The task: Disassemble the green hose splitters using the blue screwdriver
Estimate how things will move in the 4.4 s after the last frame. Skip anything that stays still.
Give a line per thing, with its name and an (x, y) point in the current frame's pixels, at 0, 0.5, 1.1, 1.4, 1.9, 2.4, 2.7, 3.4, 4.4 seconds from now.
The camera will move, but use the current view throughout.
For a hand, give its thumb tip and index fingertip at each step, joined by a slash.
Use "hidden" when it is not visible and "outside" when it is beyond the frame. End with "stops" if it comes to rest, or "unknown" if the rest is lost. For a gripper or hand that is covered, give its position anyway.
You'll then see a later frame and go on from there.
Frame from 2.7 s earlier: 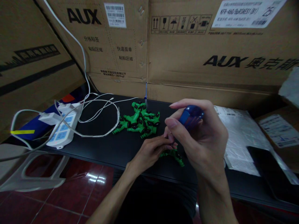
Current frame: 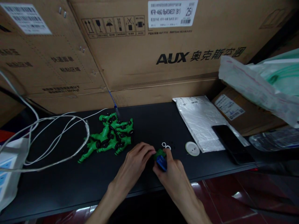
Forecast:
blue screwdriver: (162, 163) (163, 163) (163, 162) (162, 165) (164, 167) (165, 167) (165, 166) (167, 166) (179, 161)
green hose splitter: (160, 155) (158, 156) (157, 155) (157, 156) (161, 157) (161, 157) (160, 157) (157, 157) (154, 160)
left hand: (152, 153)/(154, 153) (152, 153)/(153, 153) (149, 152)/(154, 154) (150, 145)/(148, 149) (157, 160)/(162, 149) (152, 160)/(158, 153) (152, 161)/(156, 154) (160, 142)/(161, 138) (151, 157)/(155, 150)
right hand: (158, 163)/(160, 151) (158, 163)/(160, 153) (158, 162)/(158, 154) (157, 165)/(159, 153) (159, 165)/(160, 155) (159, 164)/(161, 155) (159, 164)/(159, 155) (157, 164)/(161, 149) (169, 157)/(170, 150)

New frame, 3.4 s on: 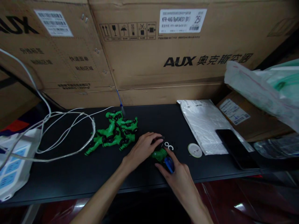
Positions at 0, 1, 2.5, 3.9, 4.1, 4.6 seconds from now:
blue screwdriver: (169, 164) (181, 161) (186, 161) (186, 163) (186, 162) (150, 153)
green hose splitter: (159, 155) (157, 157) (139, 159) (139, 159) (139, 159) (136, 153)
small metal screw: hidden hidden hidden (160, 147) (148, 144) (128, 161)
left hand: (163, 140)/(164, 137) (154, 154)/(158, 148) (168, 146)/(169, 137) (158, 148)/(160, 149) (145, 147)/(148, 146) (125, 163)/(129, 161)
right hand: (159, 162)/(164, 148) (172, 155)/(173, 150) (176, 156)/(177, 152) (175, 156)/(178, 152) (174, 156)/(178, 152) (137, 152)/(144, 140)

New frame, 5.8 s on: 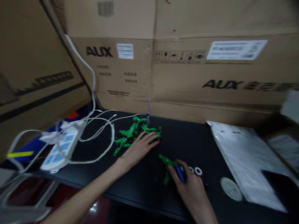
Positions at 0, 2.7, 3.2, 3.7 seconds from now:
blue screwdriver: (181, 174) hidden (212, 156) (206, 155)

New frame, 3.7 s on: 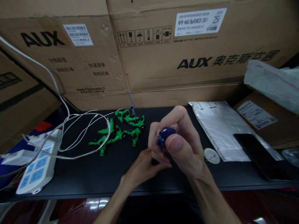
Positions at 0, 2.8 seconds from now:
blue screwdriver: (165, 139) (179, 122)
left hand: (167, 159)/(165, 161) (167, 145)/(170, 150)
right hand: (167, 136)/(165, 132) (172, 120)/(176, 109)

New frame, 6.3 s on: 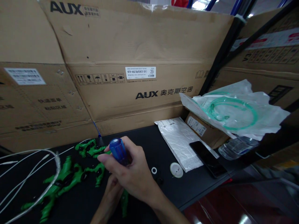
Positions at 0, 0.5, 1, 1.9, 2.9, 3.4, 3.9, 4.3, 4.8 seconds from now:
blue screwdriver: (119, 152) (124, 154) (129, 139) (152, 184) (141, 187) (142, 187) (143, 188) (141, 193) (147, 193)
green hose splitter: (125, 197) (126, 198) (127, 195) (127, 192) (122, 194) (124, 193) (123, 193) (119, 195) (126, 192)
left hand: (130, 175)/(130, 166) (127, 178)/(125, 171) (126, 180)/(127, 171) (129, 185)/(133, 181) (113, 208)/(116, 202) (128, 198)/(129, 179) (129, 196)/(130, 176) (112, 207)/(117, 197) (107, 217)/(107, 201)
right hand: (94, 164)/(106, 159) (93, 157)/(106, 156) (105, 128)/(113, 146) (137, 179)/(139, 178) (127, 190)/(130, 183) (130, 188)/(132, 187) (129, 190)/(135, 193) (123, 197)/(128, 196) (134, 195)/(138, 185)

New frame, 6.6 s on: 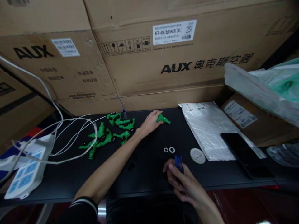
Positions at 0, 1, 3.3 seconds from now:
left hand: (162, 122)/(163, 112) (123, 154)/(124, 147) unknown

